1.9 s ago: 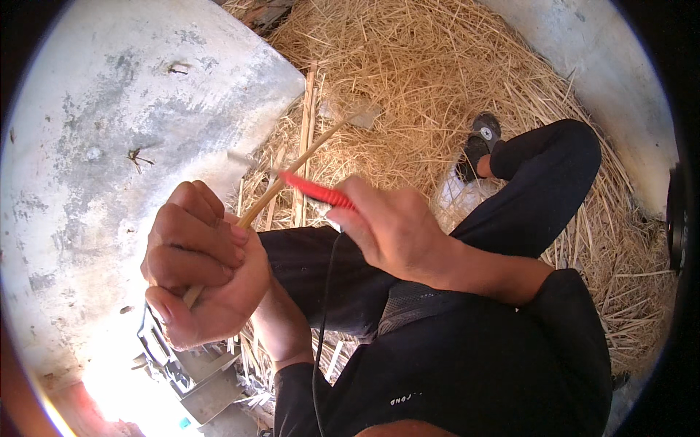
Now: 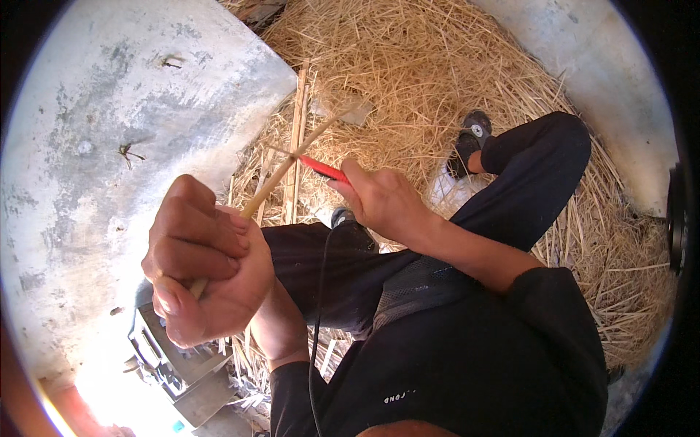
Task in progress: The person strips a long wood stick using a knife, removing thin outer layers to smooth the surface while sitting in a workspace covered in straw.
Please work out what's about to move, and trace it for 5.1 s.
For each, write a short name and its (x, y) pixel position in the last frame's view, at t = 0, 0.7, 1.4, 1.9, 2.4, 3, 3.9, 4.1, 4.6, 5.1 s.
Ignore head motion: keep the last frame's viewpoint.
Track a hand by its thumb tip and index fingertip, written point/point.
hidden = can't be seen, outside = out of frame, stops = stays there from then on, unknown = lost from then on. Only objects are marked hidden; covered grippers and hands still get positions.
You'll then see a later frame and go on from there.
long thin wooden stick: (277, 177) (262, 202) (266, 182) (280, 184) (285, 179) (285, 169) (302, 167) (302, 164) (287, 174) (305, 185)
red-handled utility knife: (322, 168) (317, 176) (337, 163) (350, 144) (344, 151) (357, 135) (319, 127) (364, 132) (303, 162) (346, 164)
left hand: (158, 292)/(223, 268) (145, 295)/(207, 275) (141, 275)/(207, 260) (159, 299)/(228, 273) (153, 287)/(223, 264) (127, 270)/(204, 262) (176, 264)/(230, 259) (177, 252)/(235, 249) (163, 288)/(228, 264) (246, 268)/(262, 268)
right hand: (335, 189)/(350, 184) (335, 185)/(353, 178) (344, 184)/(358, 182) (357, 165)/(370, 163) (363, 185)/(366, 174) (353, 150)/(364, 146) (353, 146)/(358, 147) (359, 147)/(375, 147) (338, 184)/(352, 189) (364, 179)/(370, 183)

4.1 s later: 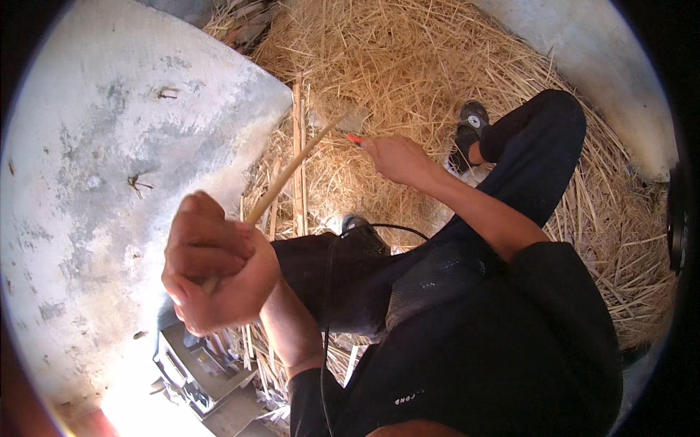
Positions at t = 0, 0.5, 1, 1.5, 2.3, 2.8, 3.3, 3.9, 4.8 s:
long thin wooden stick: (280, 181) (269, 192) (285, 200) (285, 204) (290, 199) (285, 196) (270, 179) (255, 176) (266, 171)
red-handled utility knife: (355, 140) (296, 176) (336, 174) (361, 159) (353, 141) (344, 175) (328, 168) (313, 135) (321, 142)
left hand: (178, 267)/(232, 263) (169, 298)/(227, 276) (239, 277)/(257, 278) (217, 299)/(256, 268) (216, 306)/(259, 271) (192, 305)/(246, 270) (142, 259)/(201, 259) (136, 270)/(172, 281) (141, 264)/(183, 284)
right hand: (353, 154)/(368, 152) (331, 193)/(346, 197) (353, 185)/(362, 189) (362, 172)/(377, 172) (368, 162)/(382, 176) (367, 194)/(373, 198) (351, 186)/(352, 179) (330, 146)/(339, 150) (338, 149)/(343, 152)

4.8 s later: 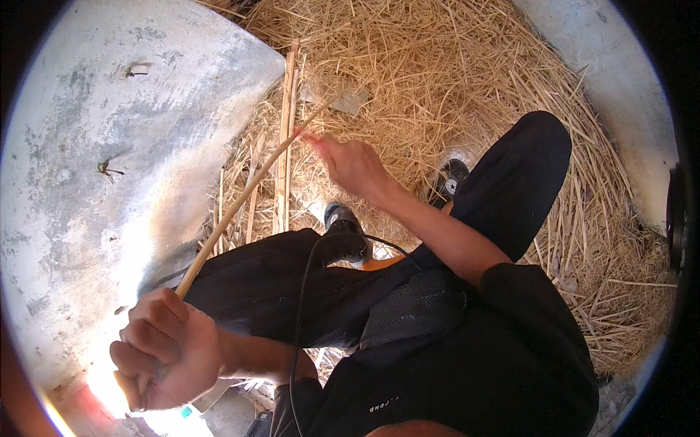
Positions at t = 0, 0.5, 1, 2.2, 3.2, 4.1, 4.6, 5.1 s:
long thin wooden stick: (230, 215) (224, 212) (260, 207) (172, 148) (158, 154) (181, 253) (195, 254) (207, 266)
red-handled utility knife: (308, 138) (346, 121) (339, 93) (349, 103) (359, 108) (303, 161) (326, 142) (297, 253)
left hand: (113, 358)/(156, 363) (110, 366)/(150, 362) (131, 354)/(152, 354) (38, 247)/(57, 264) (34, 244)/(59, 263) (88, 378)/(132, 373) (101, 374)/(153, 368) (122, 401)/(173, 378)
right hand: (328, 149)/(332, 151) (347, 130)/(355, 132) (351, 111)/(351, 118) (347, 107)/(356, 115) (350, 112)/(362, 118) (324, 176)/(334, 190) (332, 167)/(349, 176) (320, 264)/(325, 254)

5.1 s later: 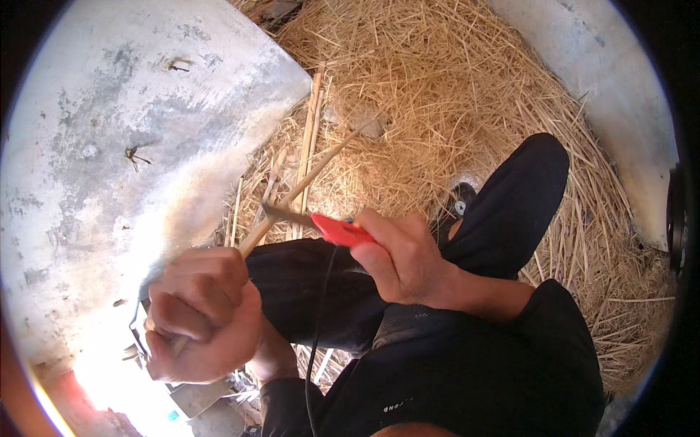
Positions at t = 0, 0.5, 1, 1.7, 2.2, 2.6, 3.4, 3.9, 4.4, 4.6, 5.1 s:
long thin wooden stick: (276, 213) (291, 231) (292, 238) (266, 258) (259, 274) (264, 266) (268, 269) (281, 256) (293, 279) (296, 273) (294, 264)
red-handled utility knife: (337, 231) (351, 194) (336, 199) (322, 218) (337, 224) (342, 212) (373, 182) (368, 161) (326, 244) (365, 210) (389, 143)
left hand: (145, 341)/(206, 330) (208, 360)/(239, 352) (221, 357)/(237, 359) (167, 366)/(223, 347) (170, 367)/(229, 346) (172, 363)/(228, 348) (172, 367)/(227, 349) (175, 368)/(230, 352) (208, 385)/(253, 358) (210, 384)/(255, 359) (201, 373)/(242, 355)
right hand: (358, 239)/(360, 235) (364, 216)/(375, 216) (361, 225)/(369, 230) (353, 244)/(365, 243) (351, 240)/(360, 236) (349, 228)/(350, 218) (371, 194)/(383, 194) (375, 189)/(387, 204) (360, 263)/(371, 257) (372, 226)/(383, 227) (408, 185)/(400, 195)

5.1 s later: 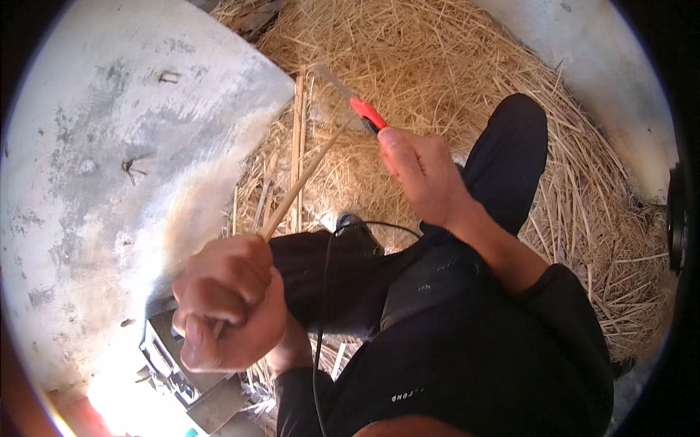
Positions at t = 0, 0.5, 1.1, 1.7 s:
red-handled utility knife: (367, 114) (340, 141) (334, 128) (367, 150)
left hand: (192, 321)/(238, 313) (166, 307)/(182, 317) (189, 286)/(181, 282) (181, 285)/(174, 289)
right hand: (390, 147)/(386, 162) (354, 150)/(368, 164) (357, 144)/(368, 158) (370, 151)/(383, 162)

